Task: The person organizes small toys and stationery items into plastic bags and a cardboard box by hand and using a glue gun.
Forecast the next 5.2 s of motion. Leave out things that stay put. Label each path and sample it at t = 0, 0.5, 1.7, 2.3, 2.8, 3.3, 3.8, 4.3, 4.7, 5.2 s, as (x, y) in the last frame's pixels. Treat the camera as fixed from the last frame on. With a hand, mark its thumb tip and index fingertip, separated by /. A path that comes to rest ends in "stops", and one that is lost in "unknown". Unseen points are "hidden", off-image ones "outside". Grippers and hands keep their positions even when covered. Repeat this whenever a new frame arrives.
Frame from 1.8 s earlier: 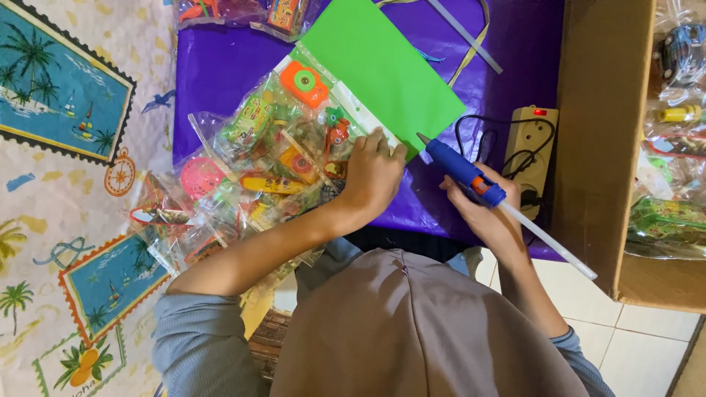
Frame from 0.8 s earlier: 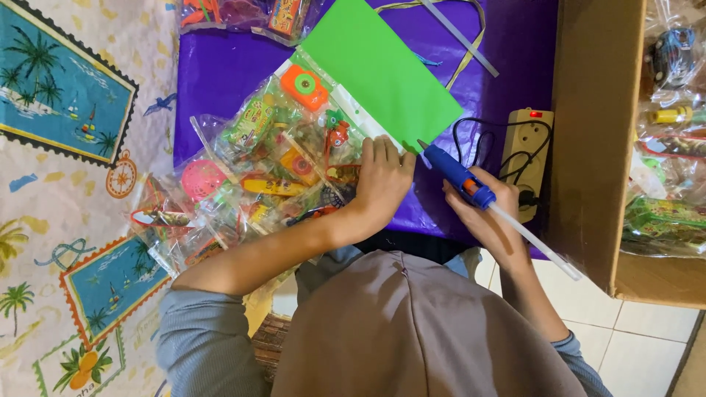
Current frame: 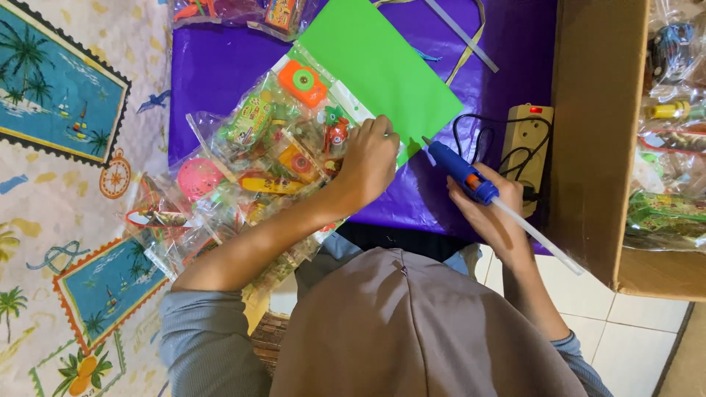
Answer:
blue hot glue gun: (461, 172) (448, 177) (444, 174) (444, 174) (445, 174) (445, 175) (445, 174) (447, 176) stops
right hand: (451, 180)/(458, 190) (439, 188)/(451, 194) (434, 187)/(448, 192) (435, 186)/(448, 193) (434, 186)/(447, 191) (433, 186)/(448, 192) (433, 186)/(448, 192) (438, 190)/(451, 195) (441, 194)/(453, 196) (441, 196)/(452, 192)

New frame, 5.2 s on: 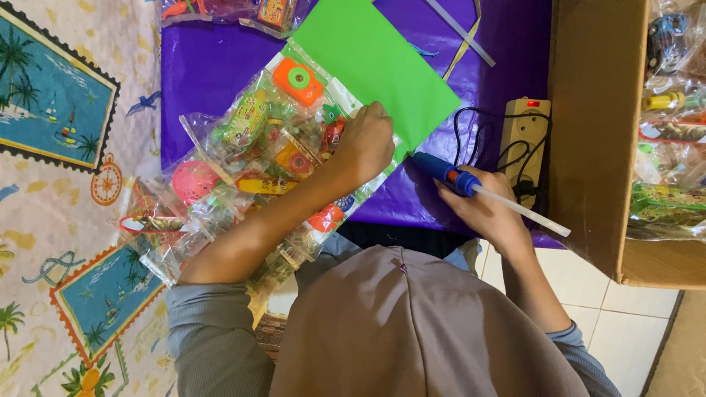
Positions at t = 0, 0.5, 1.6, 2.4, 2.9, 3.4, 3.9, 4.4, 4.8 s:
blue hot glue gun: (446, 174) (446, 176) (456, 166) (444, 147) (435, 122) (434, 123) (442, 123) stops
left hand: (387, 138)/(384, 138) (388, 139)/(386, 137) (394, 160)/(396, 144) (395, 169)/(401, 151) (393, 181)/(409, 150) (394, 181)/(407, 152) (380, 188)/(392, 184) (391, 184)/(382, 179) (385, 179)/(371, 173)
right hand: (437, 193)/(448, 189) (439, 194)/(452, 194) (447, 178)/(458, 179) (448, 168)/(452, 144) (474, 141)/(453, 117) (454, 157)/(449, 109) (406, 148)/(382, 125) (399, 153)/(374, 132) (403, 166)/(379, 134)

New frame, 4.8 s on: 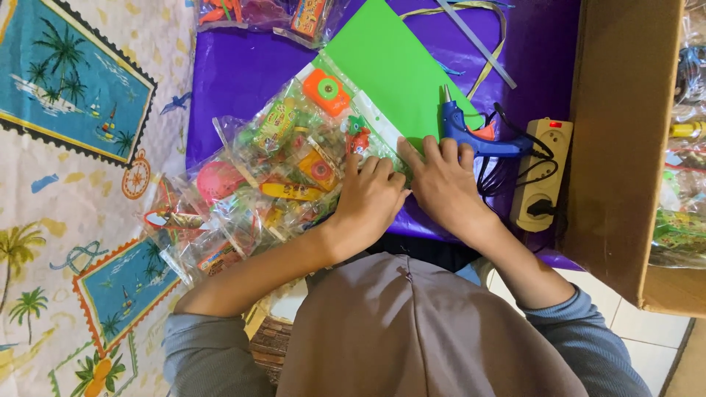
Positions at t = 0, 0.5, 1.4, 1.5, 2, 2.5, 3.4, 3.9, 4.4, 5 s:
left hand: (405, 188)/(392, 182) (403, 189)/(393, 180) (401, 189)/(393, 175) (400, 189)/(393, 175) (400, 189)/(392, 175) (400, 190)/(393, 175) (399, 191)/(392, 176) (402, 184)/(396, 170) (400, 176)/(395, 148) (394, 174)/(394, 150)
right hand: (423, 176)/(401, 144) (420, 166)/(393, 136) (428, 164)/(405, 145) (427, 166)/(408, 149) (430, 177)/(426, 173) (436, 170)/(436, 165) (427, 179)/(427, 184) (433, 190)/(430, 192) (440, 203)/(425, 185) (443, 194)/(448, 190)

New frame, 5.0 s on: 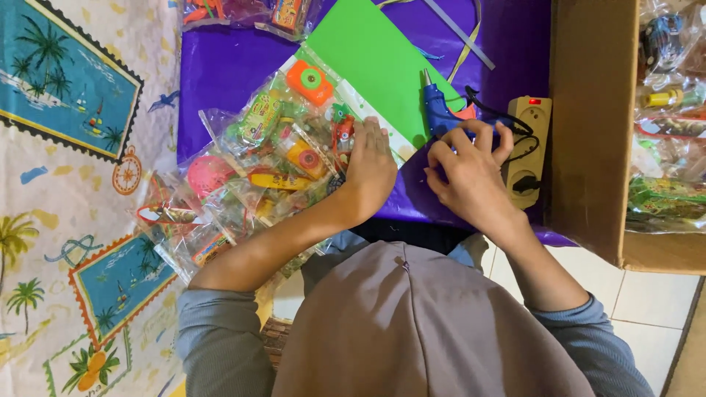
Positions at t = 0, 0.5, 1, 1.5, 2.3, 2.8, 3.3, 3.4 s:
left hand: (385, 155)/(384, 132) (386, 154)/(385, 131) (387, 154)/(386, 131) (387, 156)/(386, 131) (386, 155)/(384, 131) (388, 156)/(383, 130) (397, 149)/(384, 124) (397, 149)/(384, 125)
right hand: (433, 170)/(437, 164) (431, 172)/(437, 174) (427, 182)/(433, 182) (426, 192)/(429, 188) (517, 243)/(513, 224) (469, 178)/(457, 163) (417, 162)/(404, 139) (416, 160)/(403, 137)

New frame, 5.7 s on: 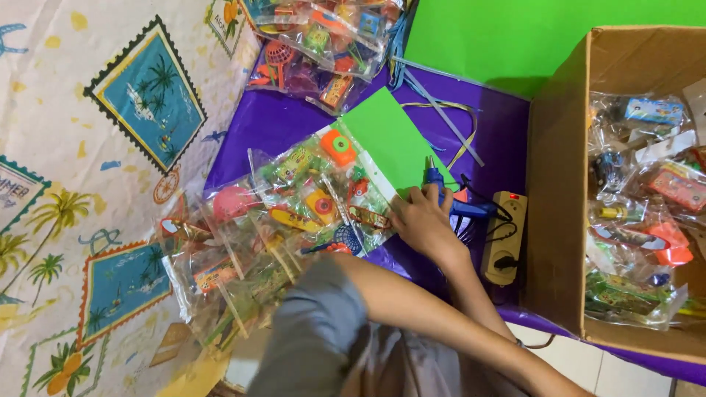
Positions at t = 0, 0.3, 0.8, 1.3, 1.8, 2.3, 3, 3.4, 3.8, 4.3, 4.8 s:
green card with bagged toys: (311, 201) (311, 200) (308, 198) (306, 195) (305, 194) (304, 190) stops
right hand: (394, 214)/(399, 206) (402, 215)/(397, 194) (381, 247)/(370, 199) (403, 203)/(399, 165) (401, 183)/(399, 165) (380, 218)/(367, 193) (327, 146)/(331, 152) (361, 119)/(349, 132) (354, 191)/(347, 133) (397, 171)/(380, 138) (384, 192)/(372, 160)

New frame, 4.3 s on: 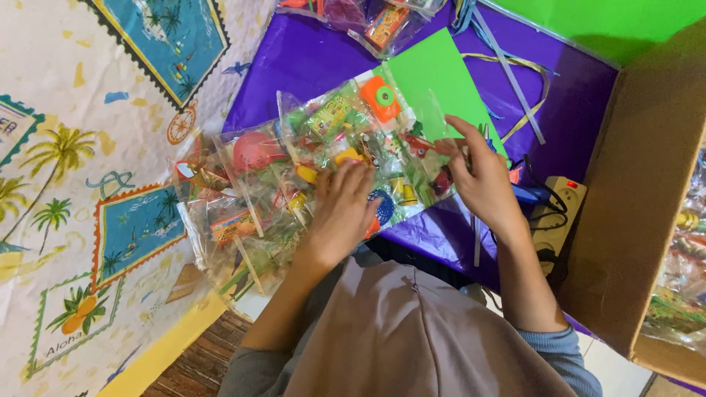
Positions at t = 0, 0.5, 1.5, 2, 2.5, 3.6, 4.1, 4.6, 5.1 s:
left hand: (380, 196)/(372, 168) (377, 188)/(397, 158) (342, 186)/(343, 160) (320, 181)/(323, 167) (360, 193)/(362, 178) (371, 191)/(369, 152) (329, 167)/(346, 123) (349, 156)/(353, 118) (383, 174)/(373, 146)
right hand: (458, 157)/(444, 113) (435, 177)/(429, 139) (401, 211)/(397, 162) (401, 222)/(382, 171) (403, 215)/(405, 154) (390, 210)/(388, 165) (375, 216)/(366, 169) (392, 203)/(393, 152) (390, 202)/(400, 149)

